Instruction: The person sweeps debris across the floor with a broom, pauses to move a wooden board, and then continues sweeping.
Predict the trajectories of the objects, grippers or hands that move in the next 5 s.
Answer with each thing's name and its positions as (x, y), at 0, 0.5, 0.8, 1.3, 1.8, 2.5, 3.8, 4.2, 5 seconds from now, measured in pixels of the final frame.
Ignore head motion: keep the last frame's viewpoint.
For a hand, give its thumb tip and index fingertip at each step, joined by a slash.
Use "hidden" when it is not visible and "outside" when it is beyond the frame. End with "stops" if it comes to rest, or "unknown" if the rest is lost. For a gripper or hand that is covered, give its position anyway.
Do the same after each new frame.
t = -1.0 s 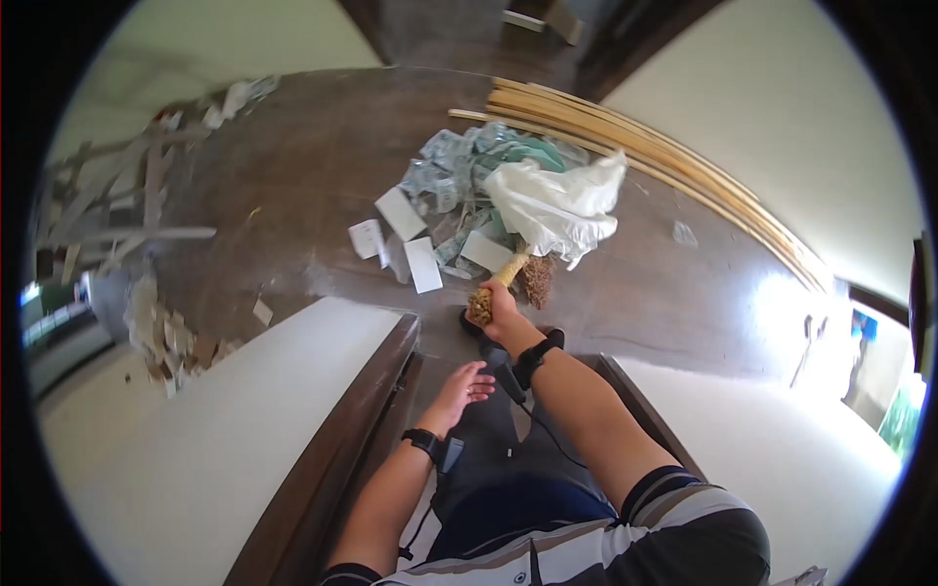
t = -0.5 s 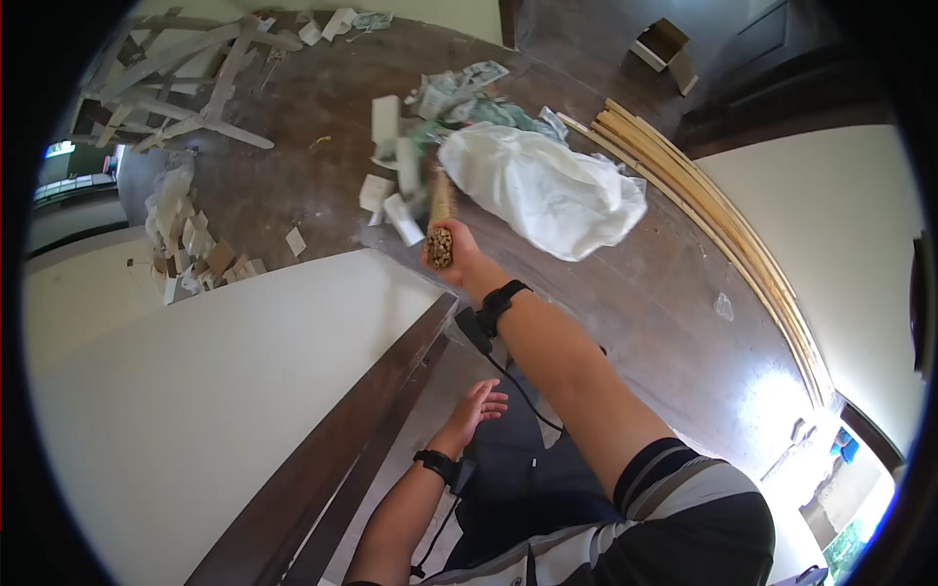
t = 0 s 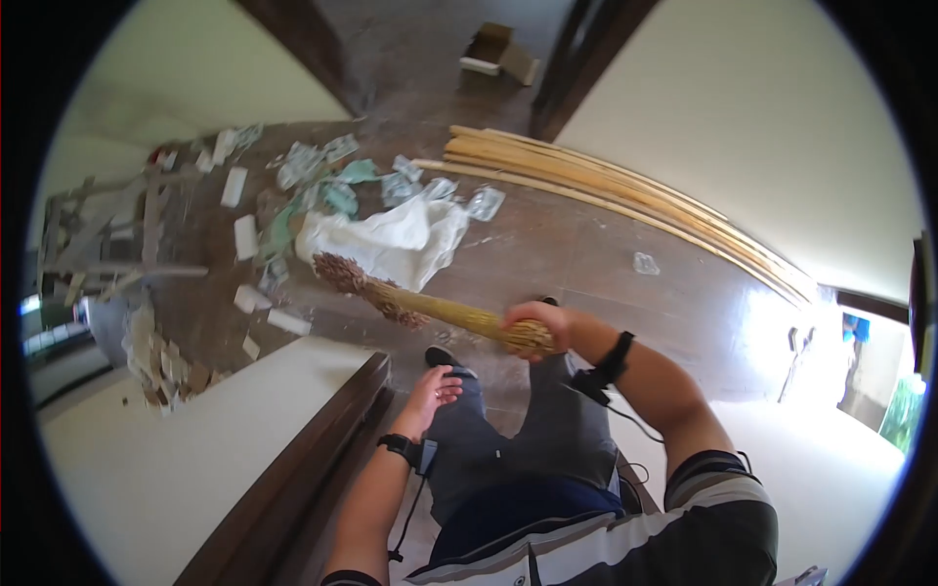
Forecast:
straw broom: (432, 308) (732, 289) (704, 271) (599, 212) (770, 298) (754, 300) (553, 205) (499, 199) (308, 224)
crumpled green plastic sheet: (319, 202) (319, 202) (319, 202) (319, 202) (319, 202) (319, 202) (319, 202) (319, 202) (246, 225)
left hand: (441, 367)/(451, 369) (530, 286)/(527, 289) (562, 275)/(559, 281) (608, 238)/(604, 246) (743, 292)/(729, 296) (736, 296)/(724, 303) (541, 297)/(541, 311) (486, 307)/(495, 317) (345, 313)/(368, 314)
right hand: (506, 321)/(506, 342) (732, 319)/(727, 326) (685, 271)/(682, 276) (601, 239)/(590, 244) (759, 313)/(752, 317) (740, 308)/(737, 317) (534, 226)/(530, 233) (541, 236)/(535, 247) (315, 230)/(313, 238)

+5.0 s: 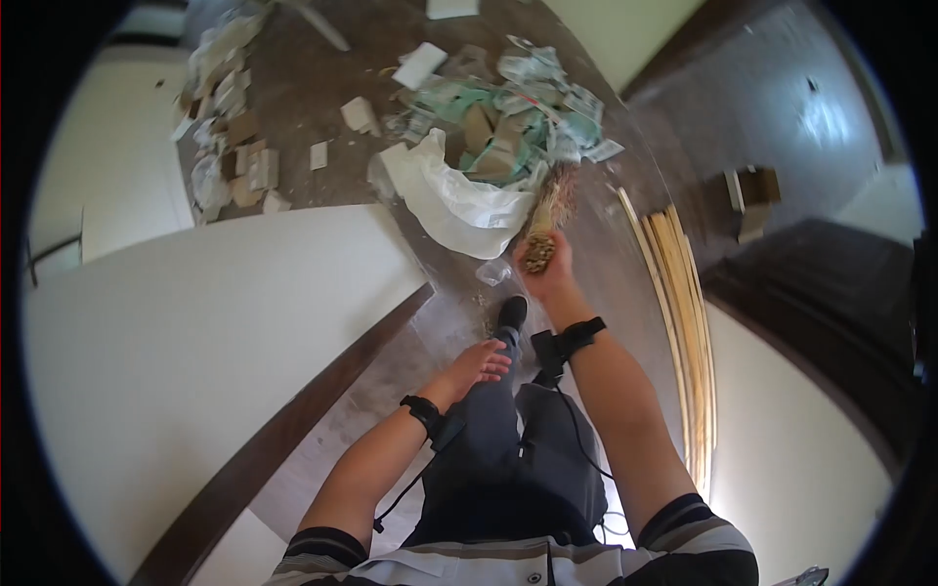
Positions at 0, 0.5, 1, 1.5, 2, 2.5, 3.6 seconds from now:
straw broom: (547, 215) (542, 154) (525, 398) (501, 432) (433, 204) (439, 84) (423, 6)
large white sack: (462, 208) (421, 136) (421, 153) (421, 153) (421, 153) (405, 71) (348, 72)
crumpled green plastic sheet: (481, 120) (469, 47) (447, 46) (447, 46) (447, 46) (447, 46) (410, 48)
heap of small plastic packets: (550, 88) (549, 41) (531, 60) (531, 60) (531, 60) (531, 60) (475, 3)
left hand: (495, 341)/(504, 348) (529, 339)/(538, 342) (585, 425)/(596, 418) (569, 486)/(582, 477) (526, 318)/(541, 308) (478, 244)/(498, 241) (326, 160)/(349, 157)
right hand: (546, 230)/(537, 236) (591, 213)/(585, 227) (570, 385)/(573, 399) (512, 421)/(520, 425) (448, 172)/(461, 184) (533, 82)/(535, 95) (449, 1)/(446, 11)

